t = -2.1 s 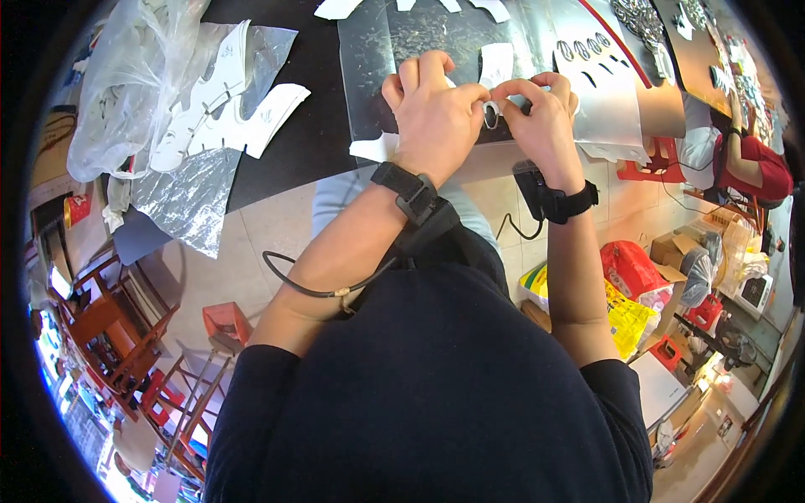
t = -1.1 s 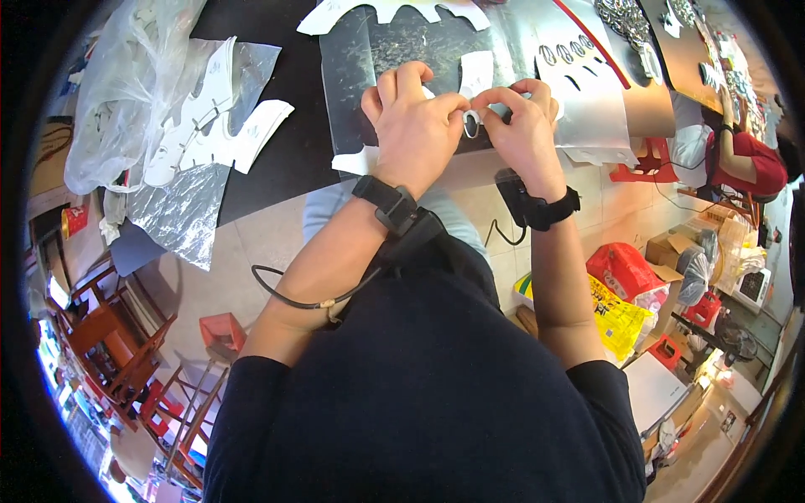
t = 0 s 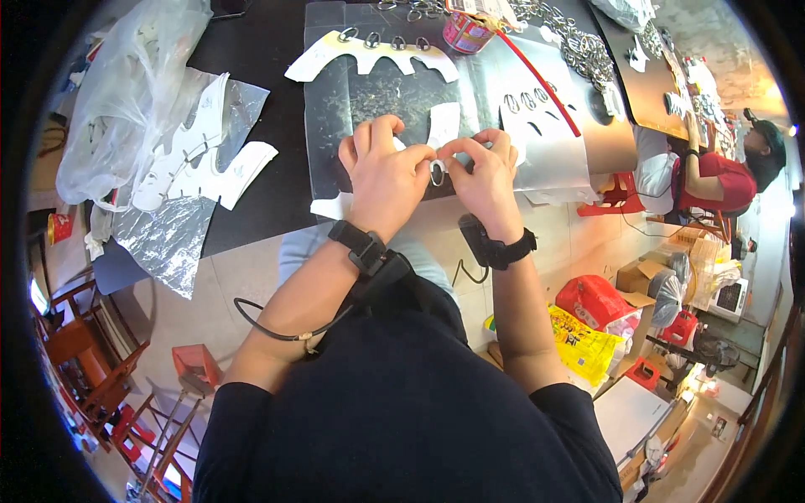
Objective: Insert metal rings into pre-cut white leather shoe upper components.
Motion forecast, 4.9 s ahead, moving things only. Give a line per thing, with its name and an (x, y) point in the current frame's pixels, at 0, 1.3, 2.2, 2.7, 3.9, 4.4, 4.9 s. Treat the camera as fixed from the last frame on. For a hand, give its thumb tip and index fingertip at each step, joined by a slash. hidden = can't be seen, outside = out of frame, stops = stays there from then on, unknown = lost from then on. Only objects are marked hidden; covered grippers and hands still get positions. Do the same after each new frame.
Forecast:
white leather shoe piece with metal rings: (435, 138) (440, 137) (443, 145) (422, 174) (404, 166) (407, 165) (398, 164)
left hand: (421, 163)/(427, 155) (429, 160)/(434, 155) (426, 153)/(417, 109) (437, 167)/(423, 122) (406, 126)/(415, 122) (398, 130)/(407, 126) (379, 136)/(391, 117)
right hand: (451, 163)/(445, 156) (460, 155)/(453, 148) (454, 148)/(466, 110) (449, 143)/(450, 84) (431, 136)/(428, 96) (418, 147)/(417, 105) (414, 154)/(409, 109)

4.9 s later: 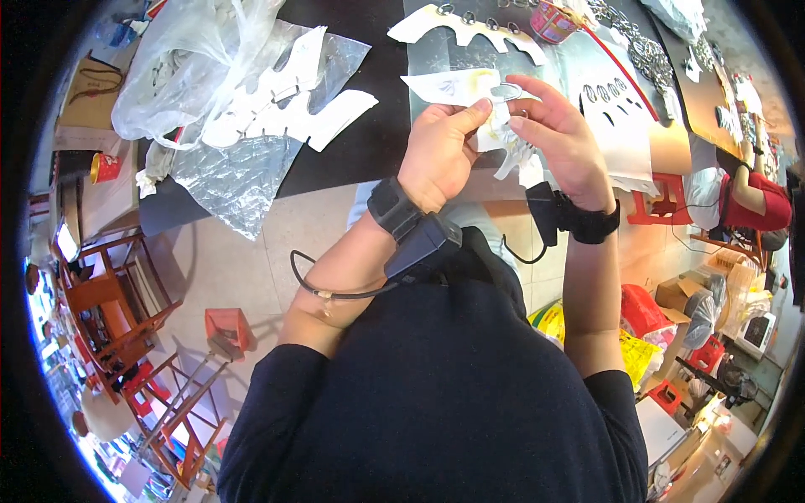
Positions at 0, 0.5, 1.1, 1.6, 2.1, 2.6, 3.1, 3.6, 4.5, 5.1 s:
white leather shoe piece with metal rings: (497, 128) (493, 134) (483, 127) (485, 148) (469, 144) (469, 149) (461, 152) (480, 154) (479, 148) (470, 151)
left hand: (482, 99)/(490, 86) (489, 107)/(490, 88) (464, 97)/(476, 89) (455, 116)/(452, 92) (439, 131)/(443, 118) (435, 146)/(438, 120) (435, 141)/(442, 112) (437, 141)/(446, 109) (448, 136)/(456, 115) (456, 132)/(459, 120)
right hand: (515, 119)/(509, 80) (501, 121)/(496, 83) (498, 118)/(495, 79) (492, 130)/(477, 89) (536, 132)/(527, 117) (516, 157)/(513, 138) (494, 145)/(481, 113) (536, 143)/(514, 103) (523, 130)/(516, 91) (483, 141)/(472, 109)

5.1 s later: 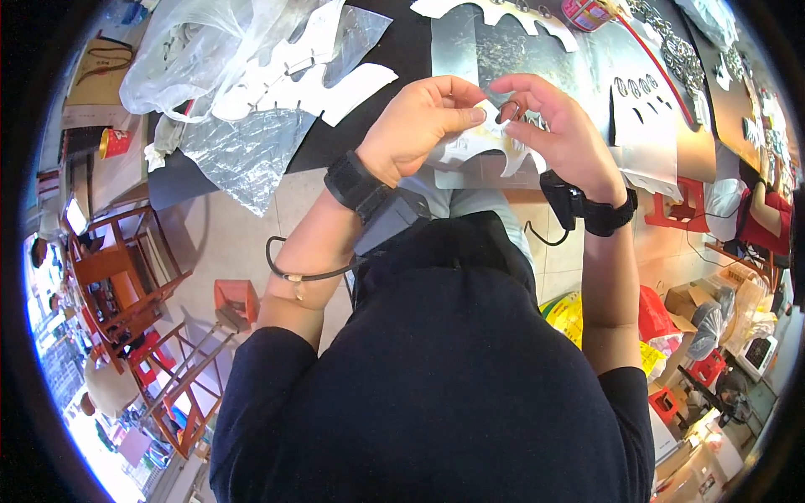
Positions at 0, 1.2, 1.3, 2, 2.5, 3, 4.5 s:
white leather shoe piece with metal rings: (493, 136) (486, 154) (486, 157) (489, 117) (475, 94) (469, 93) (462, 98)
left hand: (480, 115)/(483, 102) (456, 122)/(472, 93) (455, 125)/(472, 96) (413, 107)/(456, 90) (470, 104)/(465, 101) (468, 93)/(476, 88) (479, 111)/(471, 89)
right hand: (508, 126)/(498, 91) (531, 123)/(514, 93) (526, 138)/(507, 109) (527, 105)/(518, 72) (488, 122)/(484, 70) (489, 122)/(484, 68) (493, 130)/(495, 73)

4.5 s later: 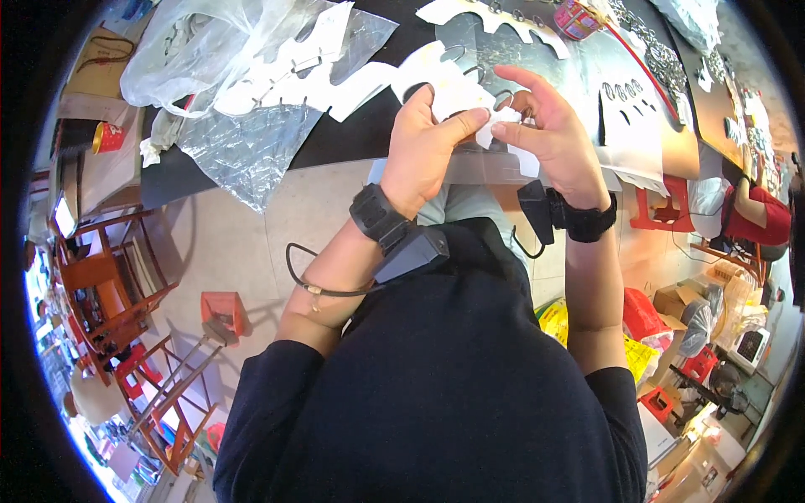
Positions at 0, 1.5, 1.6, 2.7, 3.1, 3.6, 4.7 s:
white leather shoe piece with metal rings: (465, 98) (465, 94) (469, 95) (465, 91) (467, 86) (480, 102) (483, 103)
left hand: (482, 109)/(473, 90) (472, 111)/(456, 104) (479, 119)/(462, 107) (499, 113)/(488, 91) (504, 111)/(494, 91) (500, 126)/(497, 105) (470, 111)/(466, 91)
right hand: (495, 127)/(495, 75) (515, 130)/(517, 83) (514, 134)/(518, 86) (521, 145)/(527, 89) (535, 134)/(524, 88) (536, 125)/(523, 118) (522, 133)/(517, 100)

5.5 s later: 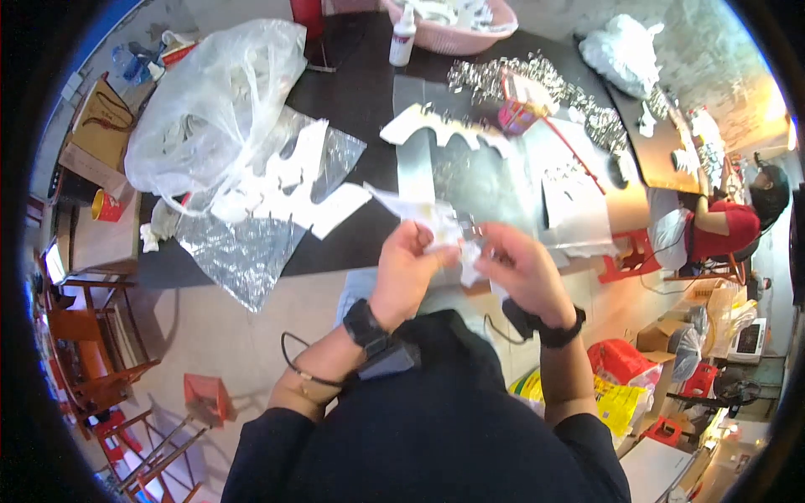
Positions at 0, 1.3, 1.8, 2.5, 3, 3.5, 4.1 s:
white leather shoe piece with metal rings: (449, 128) (449, 128) (449, 128) (449, 140) (446, 178) (456, 191) (453, 199)
left hand: (453, 253)/(444, 233) (464, 208)/(462, 207) (415, 145)/(410, 133) (405, 147)/(402, 135) (380, 164)/(413, 140) (431, 201)/(454, 199) (455, 238)/(449, 216)
right hand: (482, 266)/(480, 239) (509, 5)/(513, 3) (558, 90)/(546, 85) (485, 157)/(495, 125) (476, 203)/(454, 171) (478, 201)/(468, 190) (475, 225)/(469, 214)

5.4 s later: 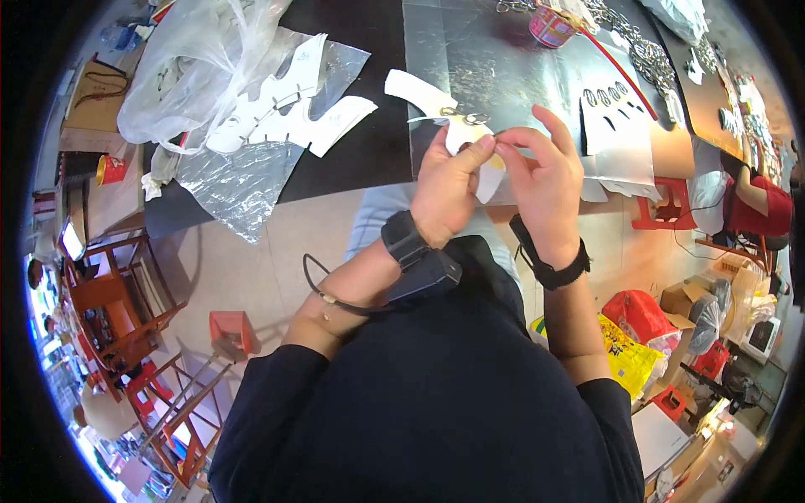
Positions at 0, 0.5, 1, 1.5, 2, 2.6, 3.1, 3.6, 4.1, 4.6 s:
white leather shoe piece with metal rings: (460, 126) (466, 116) (501, 161) (503, 178) (503, 177) (474, 149) (474, 149) (475, 144) (479, 168) (479, 168)
left hand: (490, 137)/(478, 120) (517, 132)/(489, 115) (526, 131)/(519, 135) (510, 132)/(517, 138) (517, 125)/(526, 137) (499, 147)/(489, 141) (495, 144)/(485, 135) (479, 127)/(476, 124) (494, 141)/(484, 138) (492, 139)/(486, 134)
right hand: (505, 147)/(510, 137) (526, 130)/(527, 126) (542, 132)/(544, 124) (536, 168)/(531, 149) (534, 167)/(536, 151) (513, 146)/(523, 115) (511, 144)/(520, 120) (531, 148)/(546, 135) (507, 142)/(515, 100) (501, 147)/(516, 102)

